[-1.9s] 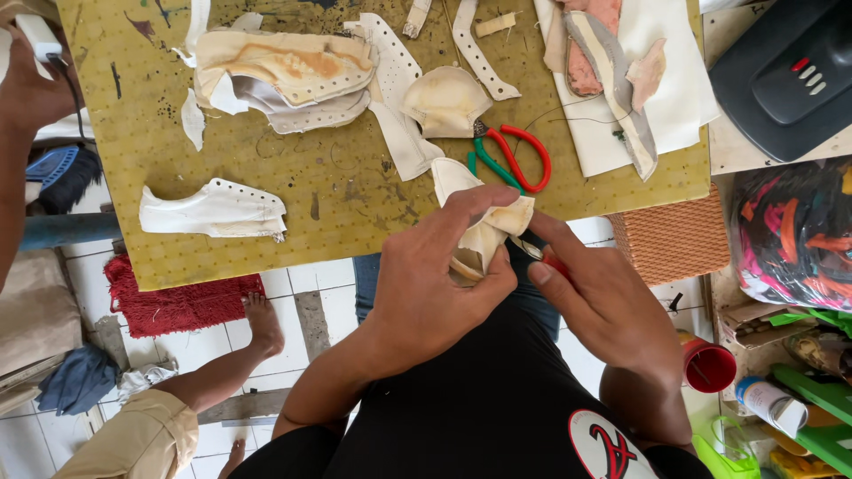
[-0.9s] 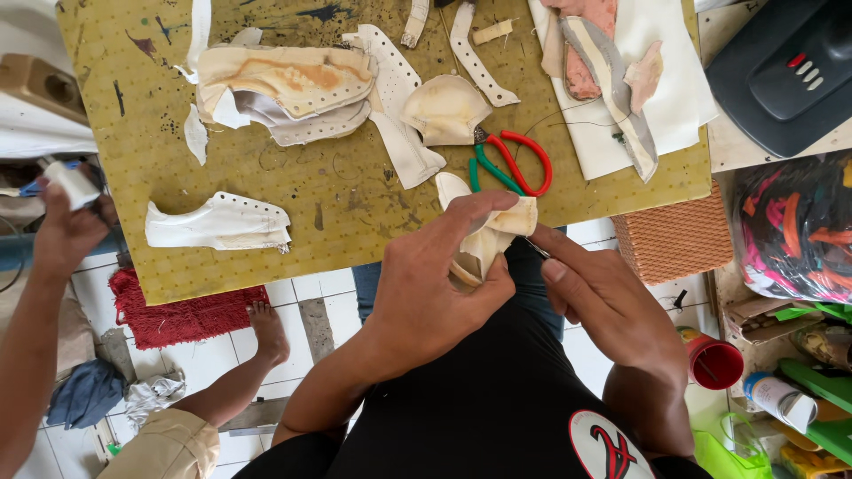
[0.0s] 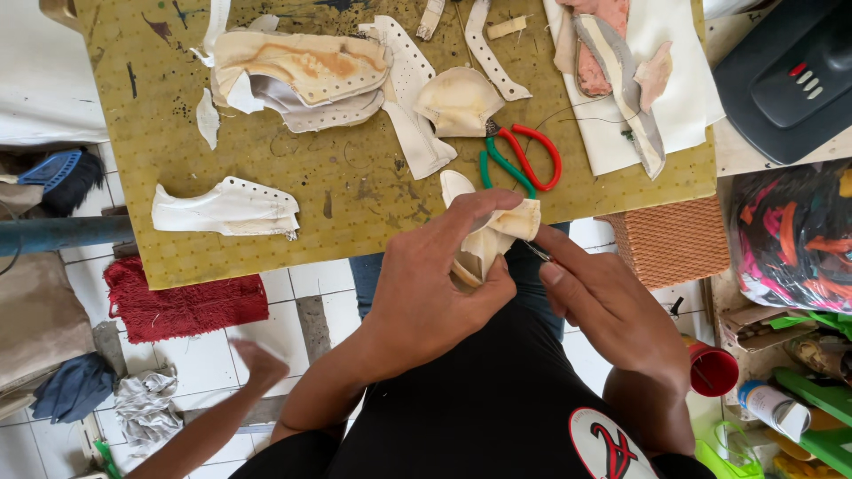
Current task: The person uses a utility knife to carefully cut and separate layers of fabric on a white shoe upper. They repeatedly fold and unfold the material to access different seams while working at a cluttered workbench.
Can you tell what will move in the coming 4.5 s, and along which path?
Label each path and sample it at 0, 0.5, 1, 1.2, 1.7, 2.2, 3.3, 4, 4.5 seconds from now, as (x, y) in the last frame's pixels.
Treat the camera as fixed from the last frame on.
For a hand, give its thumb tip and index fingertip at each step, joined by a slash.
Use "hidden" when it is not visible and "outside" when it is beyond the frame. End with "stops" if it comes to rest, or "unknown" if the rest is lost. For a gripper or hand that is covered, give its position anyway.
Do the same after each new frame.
cream-white layered shoe upper piece: (493, 236) (482, 244) (480, 254) (479, 255) (471, 253) (468, 255) (475, 245) (492, 271) (503, 303)
red utility knife: (543, 255) (537, 257) (536, 266) (540, 267) (525, 263) (597, 271) (546, 291) (594, 263) (573, 234)
left hand: (493, 264)/(517, 200) (483, 280)/(503, 209) (483, 285)/(502, 222) (477, 289)/(498, 220) (474, 286)/(492, 222) (465, 291)/(496, 232) (454, 263)/(464, 196) (471, 266)/(461, 270) (488, 307)/(463, 314)
right hand: (549, 268)/(518, 220) (541, 268)/(503, 231) (538, 277)/(507, 235) (547, 276)/(511, 253) (525, 274)/(498, 226) (536, 292)/(541, 255) (487, 268)/(501, 260) (509, 251)/(555, 227) (503, 257)/(532, 207)

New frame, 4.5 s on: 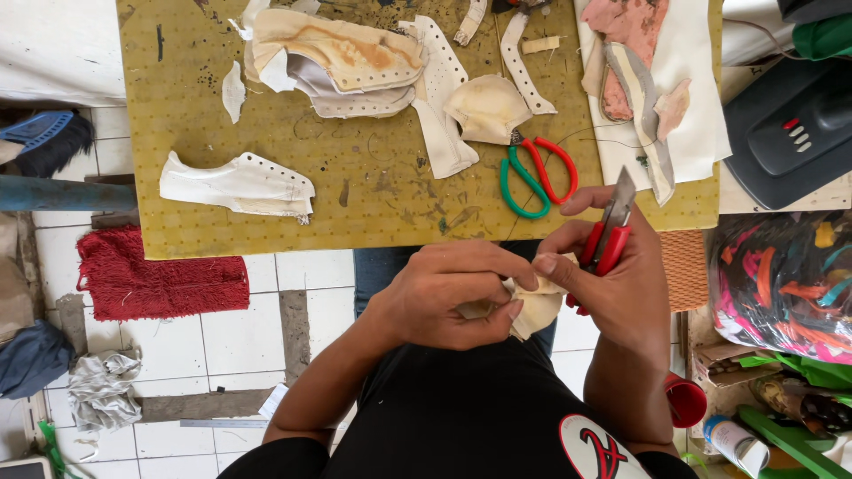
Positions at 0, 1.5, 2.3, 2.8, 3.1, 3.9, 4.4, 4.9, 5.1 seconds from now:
cream-white layered shoe upper piece: (532, 302) (539, 280) stops
red utility knife: (606, 242) (560, 293) (557, 293) (561, 294) stops
right hand: (535, 258)/(566, 213) (557, 281)/(562, 283) (547, 288)/(567, 278) (552, 292)/(568, 281) (553, 296)/(571, 282) (554, 297)/(577, 281) (550, 294)/(568, 283) (556, 300)/(572, 285) (551, 287)/(570, 279)

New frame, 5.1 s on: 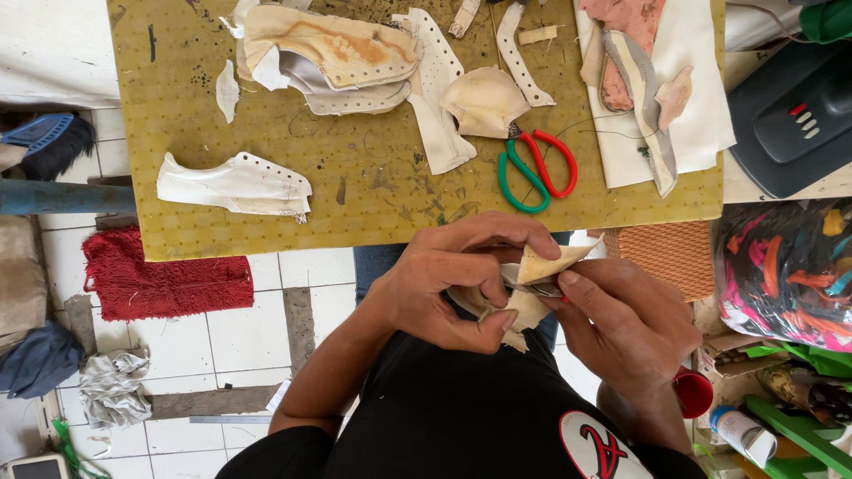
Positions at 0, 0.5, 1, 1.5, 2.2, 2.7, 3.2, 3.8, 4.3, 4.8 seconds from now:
cream-white layered shoe upper piece: (531, 282) (532, 278) (534, 258) (537, 261) (541, 248) (537, 264) stops
red utility knife: (555, 298) (596, 297) (635, 303) (626, 303) (569, 267) (605, 269) (613, 274) (616, 270) (611, 269) (606, 270)
left hand: (516, 312)/(495, 308) (512, 302)/(496, 298) (530, 257)/(499, 255) (529, 262)/(524, 249) (526, 253)/(541, 228) (529, 264)/(551, 239) (530, 266)/(556, 230) (526, 264)/(555, 228) (524, 265)/(553, 223) (522, 267)/(559, 228)
right hand: (546, 285)/(564, 278) (567, 288)/(592, 279) (556, 263)/(590, 257) (560, 253)/(585, 251) (567, 261)/(564, 248) (557, 246)/(549, 248) (563, 255)/(561, 261) (562, 245)/(558, 253) (562, 244)/(558, 253) (556, 244)/(552, 250)

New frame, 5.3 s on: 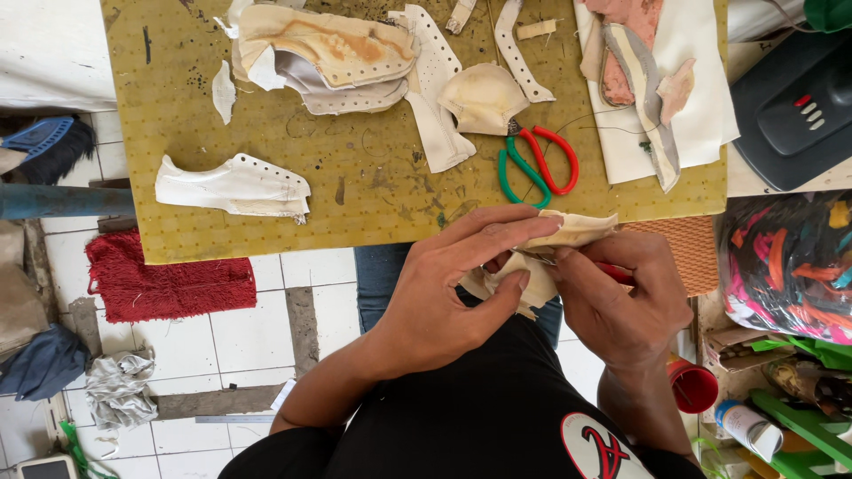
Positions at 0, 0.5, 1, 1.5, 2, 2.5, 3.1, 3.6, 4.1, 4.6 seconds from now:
cream-white layered shoe upper piece: (538, 259) (535, 267) (534, 258) (530, 256) (535, 248) (528, 258) (533, 252) (526, 254) (522, 255) (538, 278)
left hand: (517, 272)/(555, 224) (520, 279)/(559, 231) (515, 279)/(553, 222) (517, 274)/(555, 220) (509, 275)/(549, 212) (511, 281)/(554, 222) (505, 287)/(551, 215) (500, 288)/(545, 214) (496, 288)/(548, 214) (491, 293)/(571, 242)
right hand: (562, 246)/(558, 255) (552, 246)/(545, 258) (565, 250)/(556, 259) (554, 244)/(545, 252) (564, 242)/(557, 252) (550, 246)/(541, 257) (561, 246)/(552, 260) (561, 241)/(551, 251) (558, 245)/(548, 259) (541, 262)/(571, 228)

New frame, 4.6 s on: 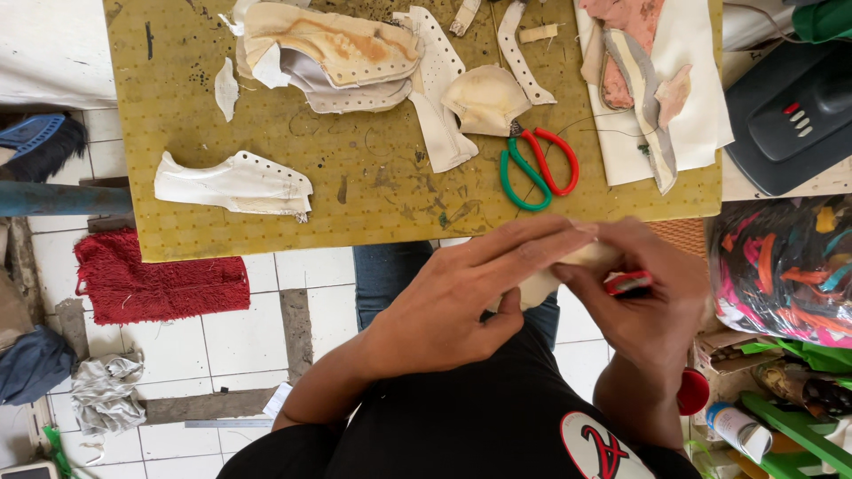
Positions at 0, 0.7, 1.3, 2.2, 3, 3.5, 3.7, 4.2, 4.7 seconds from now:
cream-white layered shoe upper piece: (549, 277) (528, 264) (541, 261) (551, 249) (557, 253) (555, 252) (546, 239) (515, 199) (464, 97)
red utility knife: (627, 282) (634, 282) (613, 239) (577, 291) (610, 294) (614, 300) (649, 275) (625, 199) (531, 82)
left hand: (502, 291)/(584, 240) (524, 265)/(519, 273) (523, 287)/(496, 289) (533, 286)/(507, 287) (536, 297)/(506, 300) (534, 294)/(508, 297) (513, 275)/(488, 282) (484, 199)/(477, 195) (441, 85)/(449, 70)
right hand: (549, 262)/(580, 229) (568, 254)/(576, 246) (618, 257)/(617, 230) (555, 277)/(559, 269) (577, 268)/(570, 277) (571, 272)/(563, 274) (622, 278)/(630, 237) (532, 174)/(566, 148) (475, 79)/(496, 35)

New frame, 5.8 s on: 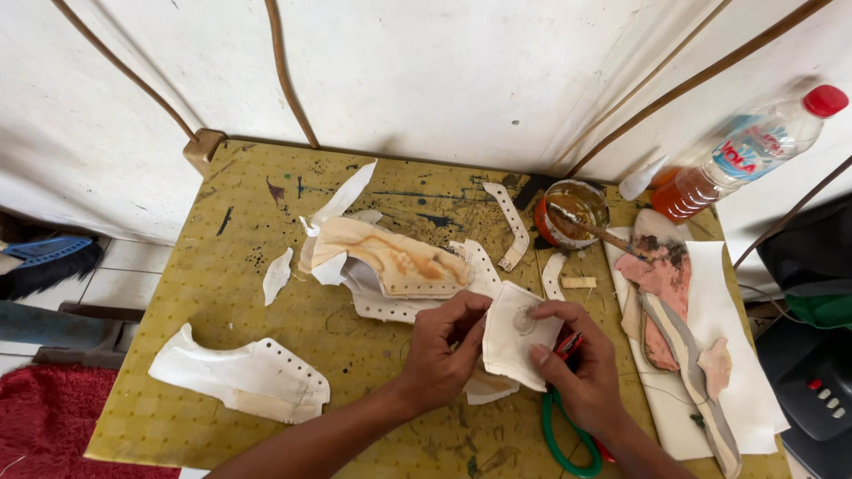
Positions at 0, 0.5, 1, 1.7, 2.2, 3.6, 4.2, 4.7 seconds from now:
cream-white layered shoe upper piece: (516, 338) (511, 336) (502, 341) (514, 340) (504, 350) (512, 339) (511, 338) (518, 333)
red utility knife: (568, 346) (579, 314) (560, 355) (589, 362) (555, 406) (563, 380) (574, 371) (589, 345)
left hand: (492, 319)/(503, 315) (482, 325)/(483, 329) (480, 323)/(481, 325) (508, 331)/(503, 314) (496, 334)/(504, 312) (500, 322)/(488, 326) (489, 340)/(470, 339) (489, 329)/(482, 321)
right hand: (535, 344)/(533, 317) (563, 316)/(547, 326) (511, 348)/(512, 321) (529, 338)/(525, 328) (531, 382)/(507, 349) (506, 352)/(530, 306) (527, 339)/(533, 322) (535, 323)/(550, 307)

